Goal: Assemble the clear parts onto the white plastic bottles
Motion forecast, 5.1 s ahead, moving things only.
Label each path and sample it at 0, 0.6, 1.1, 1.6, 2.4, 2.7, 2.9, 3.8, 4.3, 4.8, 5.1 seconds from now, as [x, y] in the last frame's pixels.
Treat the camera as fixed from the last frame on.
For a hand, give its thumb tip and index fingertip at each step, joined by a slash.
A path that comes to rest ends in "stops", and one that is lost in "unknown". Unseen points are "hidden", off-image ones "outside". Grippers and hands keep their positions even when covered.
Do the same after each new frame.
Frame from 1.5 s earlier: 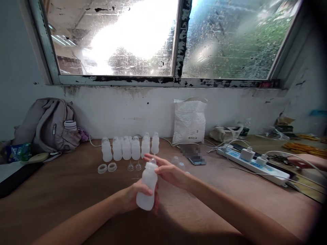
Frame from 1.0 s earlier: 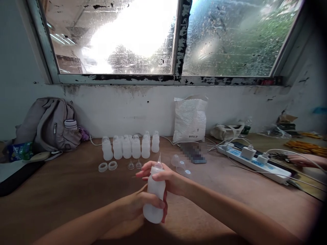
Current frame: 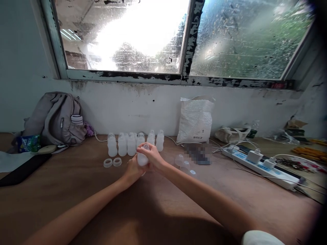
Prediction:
white plastic baby bottle: [143, 162] [150, 171] [150, 169] [150, 170] [151, 170] [151, 169] [151, 169] [150, 170] [150, 168] [151, 172] [152, 178]
screw collar with clear nipple fitted: [146, 148] [150, 158] [151, 157] [151, 158] [151, 156] hidden hidden hidden [164, 170] [166, 174] [168, 180]
clear dome bottle cap: [191, 174] [188, 178] [165, 174] [153, 147] [146, 150] hidden hidden hidden [168, 171] [173, 175] [174, 181]
left hand: [149, 165]/[145, 156] [155, 173]/[152, 163] [155, 174]/[153, 163] [154, 176]/[153, 165] [154, 176]/[154, 167] [154, 176]/[153, 168] [154, 176]/[153, 169] [154, 176]/[153, 169] [152, 175]/[149, 162] [151, 173]/[148, 167] [151, 181]/[147, 171]
right hand: [137, 149]/[139, 148] [193, 180]/[188, 172] [168, 178]/[162, 165] [158, 146]/[155, 139] [143, 134]/[144, 143] [129, 147]/[140, 156] [129, 156]/[142, 163] [128, 159]/[139, 161] [158, 156]/[159, 163] [166, 168]/[165, 176] [170, 175]/[166, 180]

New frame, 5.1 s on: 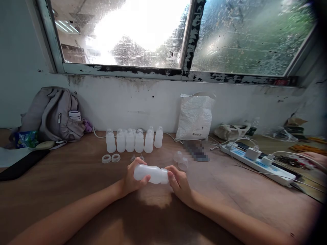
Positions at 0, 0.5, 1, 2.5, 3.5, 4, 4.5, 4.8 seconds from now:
white plastic baby bottle: [149, 174] [147, 160] [139, 108] [142, 134] stops
screw collar with clear nipple fitted: [165, 176] [161, 158] [143, 96] hidden hidden hidden hidden hidden
clear dome bottle cap: [171, 178] [166, 157] [144, 92] hidden hidden hidden hidden hidden
white screw collar ring: [115, 158] [115, 158] hidden [116, 159] [148, 173] [149, 176] [149, 174] [148, 172]
clear silicone nipple: [142, 157] [142, 157] [142, 157] [138, 159] [156, 171] [153, 177] [151, 172] [150, 171]
left hand: [149, 177]/[145, 167] [145, 158]/[143, 156] [133, 138]/[129, 134] [117, 161]/[116, 160] [152, 180]/[152, 169] [151, 179]/[151, 171] [151, 178]/[151, 171] [149, 172]/[150, 167]
right hand: [167, 172]/[164, 176] [161, 151]/[161, 155] [138, 97]/[143, 93] [144, 153]/[142, 150] [160, 176]/[152, 170] [155, 182]/[150, 175] [153, 175]/[153, 176] [153, 173]/[151, 172]

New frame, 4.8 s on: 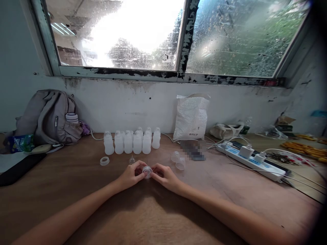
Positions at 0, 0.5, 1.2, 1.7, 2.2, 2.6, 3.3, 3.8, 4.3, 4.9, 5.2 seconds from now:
white screw collar ring: [147, 172] [145, 163] [146, 164] [146, 165] [145, 165] [145, 164] [145, 165] [145, 165] [144, 165] [142, 167] [142, 167]
clear silicone nipple: [148, 171] [146, 163] [146, 164] [146, 165] [146, 165] [146, 163] [146, 164] [146, 165] stops
left hand: [148, 173]/[148, 168] [145, 161]/[145, 160] [146, 165]/[147, 162] [147, 166]/[147, 162] [145, 166]/[147, 162] [145, 164]/[147, 162] [146, 165]/[146, 163] [145, 165]/[146, 164] [145, 163]/[145, 164] [143, 166]/[143, 162] [143, 168]/[145, 163]
right hand: [151, 173]/[150, 172] [147, 161]/[147, 161] [148, 164]/[148, 163] [149, 166]/[148, 163] [149, 167]/[148, 164] [149, 164]/[148, 163] [148, 165]/[149, 165] [148, 164]/[149, 165] [148, 165]/[147, 164] [148, 165]/[144, 164] [147, 173]/[145, 168]

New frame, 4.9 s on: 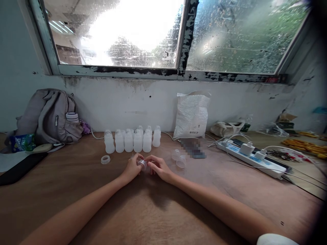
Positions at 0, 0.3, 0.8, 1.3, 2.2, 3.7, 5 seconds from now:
white screw collar ring: [143, 165] [143, 165] [142, 163] [150, 160] [151, 163] [159, 145] [156, 152]
clear silicone nipple: [145, 164] [146, 164] [146, 162] [152, 158] [152, 161] [160, 143] [156, 149]
white plastic baby bottle: hidden hidden [131, 135] [131, 135] hidden [152, 161] [154, 164]
left hand: [143, 164]/[144, 160] [144, 166]/[145, 161] [146, 161]/[143, 156] [142, 156]/[143, 154] unknown
right hand: [148, 163]/[145, 162] [148, 171]/[145, 166] [149, 158]/[149, 160] [154, 153]/[155, 154] [152, 155]/[153, 157] [163, 140]/[161, 140] [165, 153]/[158, 148]

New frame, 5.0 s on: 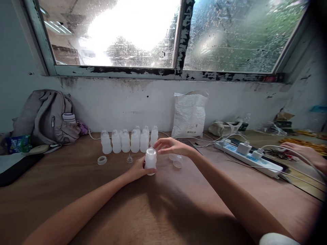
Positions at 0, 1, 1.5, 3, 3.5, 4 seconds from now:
clear silicone nipple: [151, 150] [150, 145] [151, 144] [155, 143] [153, 146] [150, 144]
white plastic baby bottle: [151, 164] [147, 165] [148, 163] [153, 168] [153, 171] [145, 158]
left hand: [156, 171]/[155, 159] [153, 164]/[152, 161] [154, 162]/[152, 155] [158, 168]/[161, 167] [158, 173]/[160, 170] [152, 162]/[149, 152]
right hand: [160, 153]/[154, 148] [151, 149]/[146, 147] [149, 148]/[147, 145] [148, 150]/[142, 154] [148, 151]/[148, 153] [149, 148]/[147, 143]

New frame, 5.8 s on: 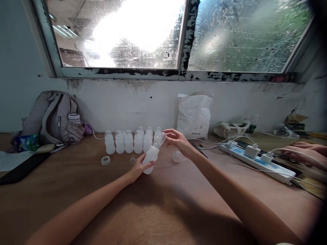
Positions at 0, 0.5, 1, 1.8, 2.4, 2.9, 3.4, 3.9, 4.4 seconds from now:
white screw collar ring: [154, 150] [155, 150] [156, 150] [151, 193] [153, 211] [151, 165] [144, 102] hidden hidden
clear silicone nipple: [156, 146] [157, 146] [158, 146] [157, 193] [161, 212] [156, 163] [147, 99] hidden hidden
white plastic baby bottle: [150, 162] [150, 162] [150, 163] [135, 194] [134, 213] [137, 172] [135, 111] [131, 132] hidden
clear dome bottle cap: [160, 140] [157, 145] [157, 146] [158, 194] [162, 211] [154, 162] [144, 98] [128, 125] hidden
left hand: [154, 162]/[154, 155] [154, 162]/[154, 156] [154, 163]/[153, 156] [136, 198]/[138, 190] [133, 218]/[137, 219] [138, 178]/[138, 166] [125, 167]/[126, 166] [124, 178]/[129, 177] [124, 177]/[129, 178]
right hand: [166, 137]/[163, 133] [162, 142]/[158, 139] [161, 143]/[160, 142] [157, 201]/[151, 187] [162, 224]/[151, 198] [156, 170]/[151, 159] [145, 100]/[146, 97] [129, 124]/[129, 122] unknown

